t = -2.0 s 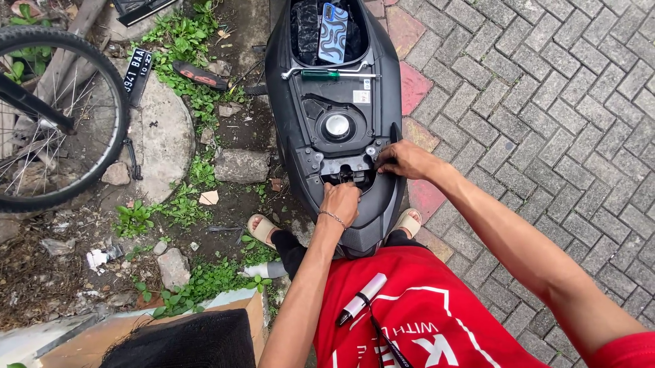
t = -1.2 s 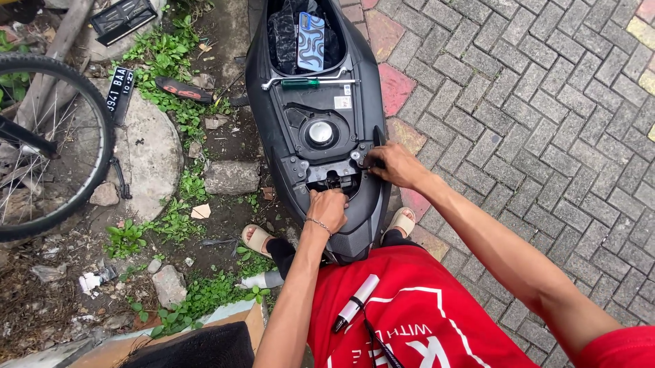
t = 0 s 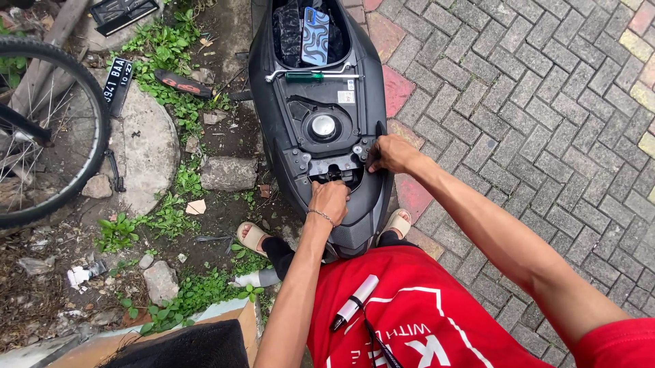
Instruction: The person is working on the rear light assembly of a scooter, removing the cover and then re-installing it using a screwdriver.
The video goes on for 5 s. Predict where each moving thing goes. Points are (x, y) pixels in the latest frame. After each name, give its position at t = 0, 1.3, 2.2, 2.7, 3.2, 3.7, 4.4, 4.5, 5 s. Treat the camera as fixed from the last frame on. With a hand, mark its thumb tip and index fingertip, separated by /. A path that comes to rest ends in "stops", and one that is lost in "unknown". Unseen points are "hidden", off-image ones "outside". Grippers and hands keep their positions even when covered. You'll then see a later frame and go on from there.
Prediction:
left hand: (343, 206)/(346, 204) (345, 204)/(346, 204) (349, 199)/(350, 200) (321, 178)/(328, 176) (328, 190)/(333, 186) (333, 190)/(339, 185) (332, 184)/(333, 174) (321, 179)/(324, 170) (307, 174)/(308, 172)
right hand: (368, 172)/(367, 167) (372, 170)/(372, 166) (373, 169)/(377, 163) (365, 156)/(369, 149) (345, 119)/(334, 113) (338, 114)/(333, 113) (335, 179)/(331, 175) (337, 172)/(334, 167) (349, 161)/(344, 156)

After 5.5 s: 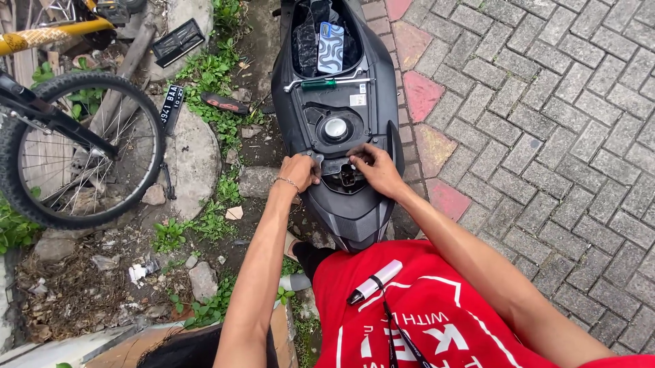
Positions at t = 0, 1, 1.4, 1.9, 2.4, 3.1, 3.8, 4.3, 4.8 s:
green-handled screwdriver: (336, 83) (336, 83) (340, 88) (367, 126) (356, 151) (356, 148) (352, 152) (393, 121) (412, 127)
left hand: (320, 181)/(319, 176) (317, 177)/(318, 174) (321, 184)/(313, 171) (314, 176)/(314, 173) (319, 177)/(316, 176) (317, 176)/(318, 175) (334, 196)/(312, 173) (352, 203)/(327, 179) (364, 212)/(364, 180)
right hand: (352, 158)/(348, 153) (324, 97)/(316, 85) (321, 87)/(317, 79) (377, 115)/(386, 99) (370, 128)/(374, 126) (378, 125)/(382, 120) (376, 129)/(377, 126) (421, 100)/(422, 96) (443, 105)/(443, 99)

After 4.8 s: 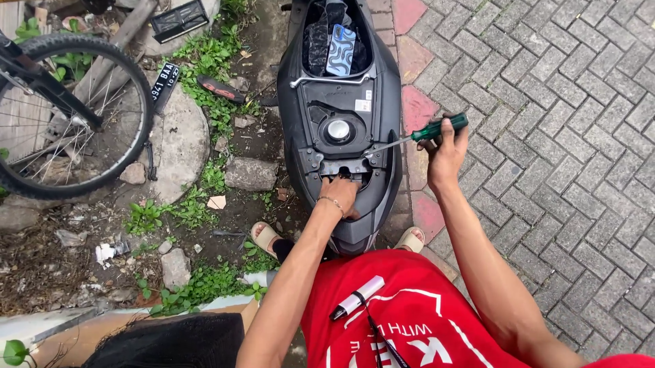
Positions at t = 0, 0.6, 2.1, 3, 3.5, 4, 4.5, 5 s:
green-handled screwdriver: (413, 137) (416, 150) (408, 163) (435, 195) (397, 254) (387, 248) (397, 244) (393, 247)
left hand: (354, 215)/(357, 183) (357, 216)/(357, 185) (311, 177)/(309, 172) (327, 192)/(326, 187) (355, 256)/(348, 245) (354, 255)/(351, 242) (348, 250)/(346, 247) (345, 250)/(346, 248)
right hand: (446, 120)/(446, 115) (449, 136)/(449, 132) (377, 176)/(377, 162) (408, 200)/(418, 197) (365, 261)/(362, 243) (361, 255)/(359, 239) (367, 257)/(362, 243) (364, 254)/(363, 245)

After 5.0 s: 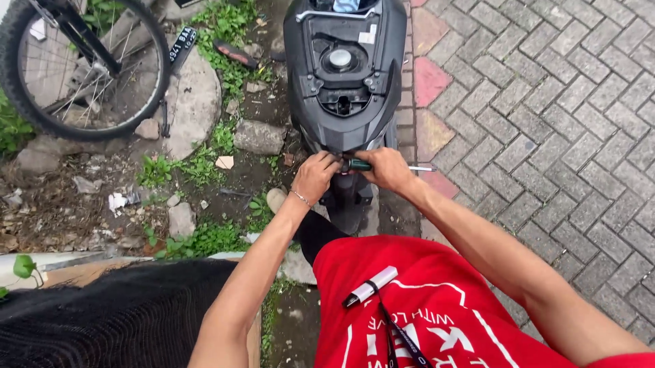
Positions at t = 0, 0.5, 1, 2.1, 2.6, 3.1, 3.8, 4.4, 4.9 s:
green-handled screwdriver: (388, 167) (377, 171) (386, 206) (377, 220) (387, 211) (392, 185) (390, 213) (391, 204) (385, 205)
left hand: (338, 168)/(340, 167) (335, 169)/(325, 161) (324, 185)/(322, 160) (312, 182)/(320, 158) (302, 175)/(317, 157) (301, 174)/(318, 158) (309, 182)/(319, 160) (325, 194)/(324, 166) (322, 191)/(322, 164)
right hand: (358, 173)/(357, 164) (354, 172)/(365, 159) (362, 208)/(357, 194) (354, 205)/(350, 197) (355, 197)/(350, 190) (367, 189)/(355, 182) (366, 203)/(361, 194) (368, 197)/(363, 189) (362, 198)/(352, 188)

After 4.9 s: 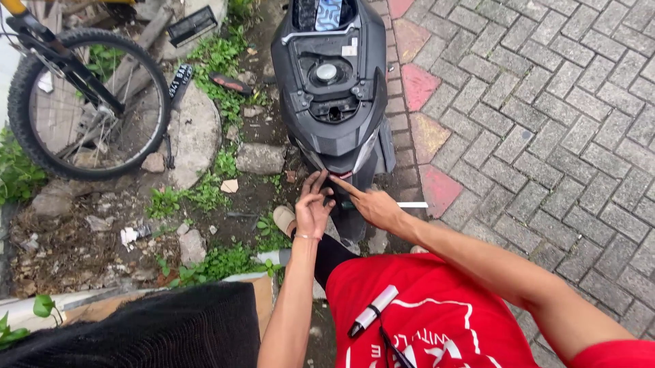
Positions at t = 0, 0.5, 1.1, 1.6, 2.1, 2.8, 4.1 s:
green-handled screwdriver: (385, 204) (376, 201) (405, 177) (393, 196) (380, 210) (379, 192) (397, 160)
left hand: (321, 196)/(319, 171) (322, 189)/(319, 173) (341, 183)/(325, 179) (339, 176)/(327, 179) (335, 175)/(328, 172) (356, 176)/(320, 155) (338, 163)/(312, 150)
right hand: (361, 199)/(351, 191) (352, 202)/(347, 186) (374, 179)/(379, 177) (366, 194)/(361, 174) (360, 209)/(354, 178) (368, 191)/(364, 152) (386, 162)/(381, 124)

